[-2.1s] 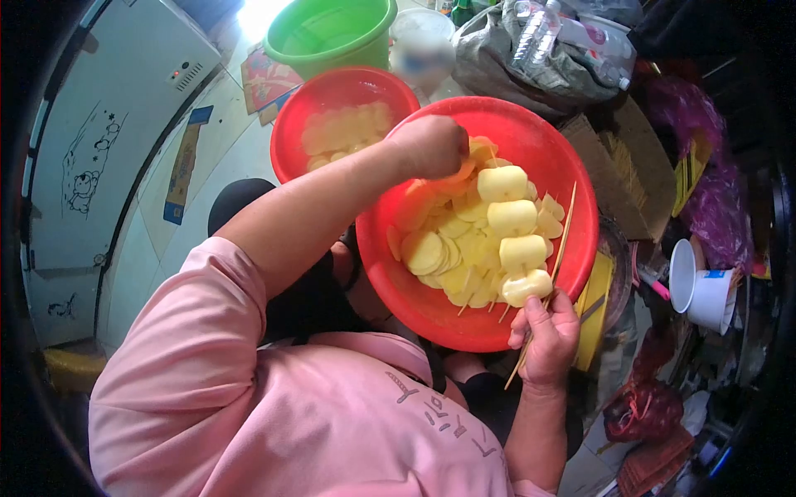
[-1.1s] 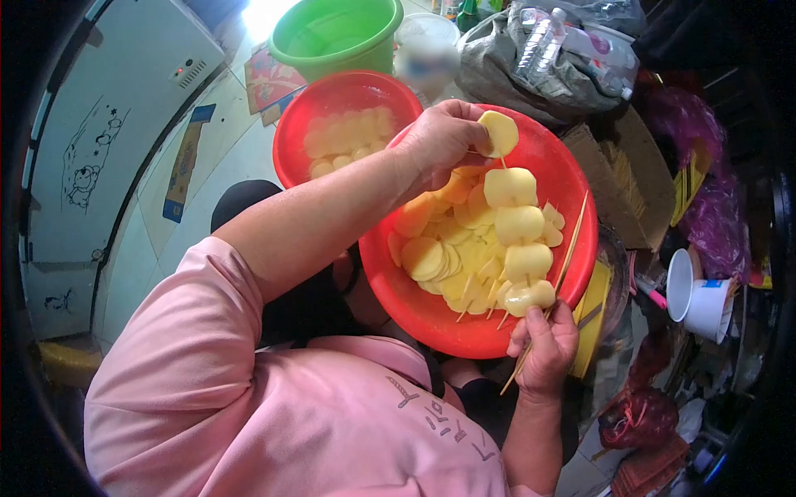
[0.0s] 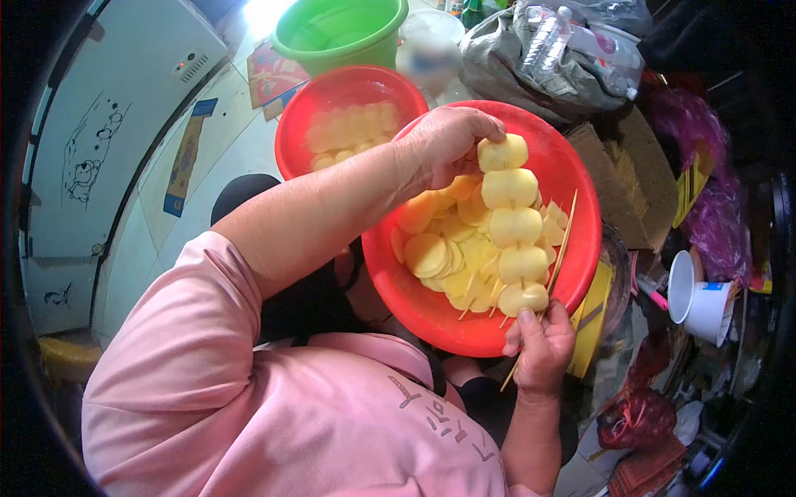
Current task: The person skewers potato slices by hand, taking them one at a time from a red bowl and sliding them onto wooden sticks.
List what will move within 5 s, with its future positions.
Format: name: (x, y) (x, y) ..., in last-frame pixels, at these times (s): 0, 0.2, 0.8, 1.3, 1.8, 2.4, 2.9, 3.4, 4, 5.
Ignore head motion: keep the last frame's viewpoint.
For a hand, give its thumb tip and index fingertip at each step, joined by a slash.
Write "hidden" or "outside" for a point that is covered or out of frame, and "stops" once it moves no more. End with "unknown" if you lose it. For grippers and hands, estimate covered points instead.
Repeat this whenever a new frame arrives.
skewer of potato slices: (517, 236) (518, 233) (526, 228) (533, 223) (536, 230) (540, 234) (547, 236) (557, 257) (547, 260) hidden
bunch of potato skewers: (480, 281) (480, 281) (480, 281) (480, 281) (480, 281) (480, 281) (480, 281) (480, 281) (534, 276) (556, 267)
wooden skewer stick: (549, 292) (546, 293) (552, 290) (550, 288) (552, 287) (549, 294) (558, 298) (558, 317) (560, 318) (597, 301)
wooden skewer stick: (551, 288) (547, 290) (555, 287) (552, 284) (553, 285) (552, 293) (559, 298) (560, 315) (561, 318) (603, 297)
potato slice: (502, 153) (511, 163) (521, 168) (531, 167) (535, 167) (545, 171) (549, 178) (565, 216) (559, 218) hidden
left hand: (500, 131)/(503, 131) (509, 144)/(511, 151) (528, 160)/(527, 160) (535, 210)/(540, 202) (540, 236)/(542, 212) (541, 265)/(543, 218) (538, 234)/(529, 215) (505, 233)/(497, 222) (552, 254)/(527, 259) (555, 261)/(553, 258)
right hand: (526, 308)/(524, 304) (524, 307)/(522, 303) (531, 301)/(529, 297) (528, 297)/(528, 291) (532, 295)/(528, 288) (525, 297)/(526, 283) (541, 295)/(537, 286) (553, 308)/(545, 302) (553, 326)/(548, 313) (585, 308)/(581, 292)

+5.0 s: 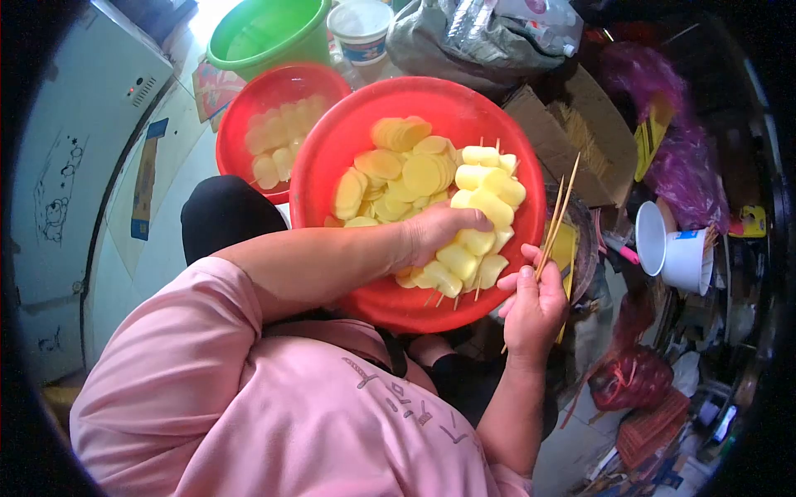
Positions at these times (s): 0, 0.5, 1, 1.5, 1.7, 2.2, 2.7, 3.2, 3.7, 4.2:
bunch of potato skewers: (476, 226) (437, 244) (216, 55) (266, 124) (263, 121) (275, 130) stops
wooden skewer stick: (541, 258) (506, 236) (496, 242) (477, 219) (468, 213) (460, 213) (455, 220) (475, 247) (478, 246) (458, 229)
wooden skewer stick: (547, 253) (513, 242) (507, 240) (481, 221) (474, 218) (464, 211) (457, 216) (482, 242) (484, 244) (472, 246)
left hand: (488, 223)/(490, 221) (470, 238)/(487, 222) (268, 63)/(285, 47) (271, 116)/(272, 88) (280, 130)/(280, 98) (294, 142)/(300, 115) (285, 115)/(288, 79) (368, 198)/(384, 175) (412, 173)/(402, 163) (442, 147)/(442, 142)
right hand: (527, 268)/(522, 252) (478, 269)/(476, 260) (468, 265)/(468, 251) (448, 237)/(450, 230) (443, 234)/(444, 227) (436, 236)/(437, 230) (441, 242)/(437, 234) (472, 273)/(460, 259) (477, 268)/(464, 256) (461, 258)/(461, 235)

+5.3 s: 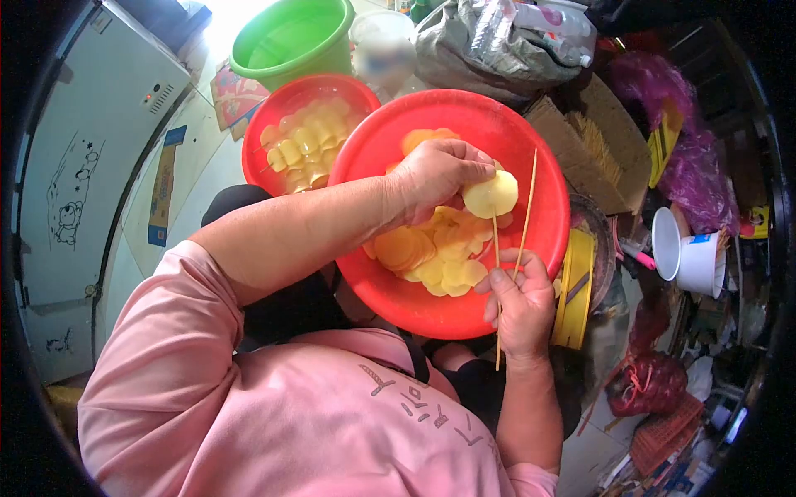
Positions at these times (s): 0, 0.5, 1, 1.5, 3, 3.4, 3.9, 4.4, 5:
wooden skewer stick: (496, 242) (490, 201) (503, 198) (508, 200) (482, 194) (496, 196) (510, 195) (493, 194) (472, 194)
wooden skewer stick: (519, 258) (518, 252) (530, 247) (537, 246) (524, 242) (528, 241) (542, 244) (531, 244) (518, 244)
potato slice: (490, 194) (478, 151) (505, 247) (512, 250) (493, 260) (500, 252) (514, 253) (503, 257) (489, 263)
potato slice: hidden hidden hidden hidden (457, 112) (495, 201) (513, 209) (498, 214) (480, 219)
left hand: (490, 165)/(490, 166) (479, 128)/(481, 135) (508, 220)/(505, 224) (450, 185)/(445, 163) (448, 87)/(452, 88) (491, 175)/(488, 183) (475, 153)/(464, 154) (448, 176)/(443, 161) (430, 90)/(433, 86)
right hand: (497, 270)/(500, 258) (503, 264)/(501, 261) (510, 259)/(508, 251) (517, 261)/(511, 259) (499, 273)/(496, 269) (502, 267)/(499, 262) (519, 263)/(514, 257) unknown

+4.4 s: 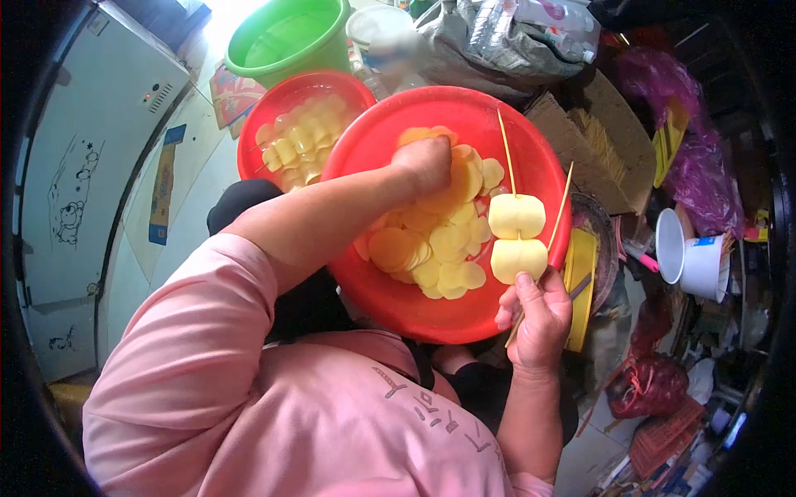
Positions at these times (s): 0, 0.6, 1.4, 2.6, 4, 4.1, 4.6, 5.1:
wooden skewer stick: (489, 196) (466, 196) (473, 197) (499, 203) (485, 197) (484, 198) (485, 202) (479, 198)
potato slice: (499, 263) (484, 268) (486, 268) (510, 262) (501, 272) (501, 272) (500, 272) (494, 274)
potato slice: (494, 217) (475, 223) (479, 222) (503, 221) (493, 227) (492, 228) stops
potato slice: hidden (430, 94) (452, 115) (495, 180) (482, 181) (480, 182) (481, 185) (475, 184)
potato slice: hidden hidden hidden hidden (454, 97) (455, 98) (468, 119) (458, 123)
left hand: (445, 176)/(440, 160) (423, 87)/(427, 83) (443, 90)/(448, 90) (423, 209)/(424, 186) (445, 99)/(443, 86) (445, 100)/(442, 87) (460, 119)/(457, 106) (450, 99)/(452, 98)

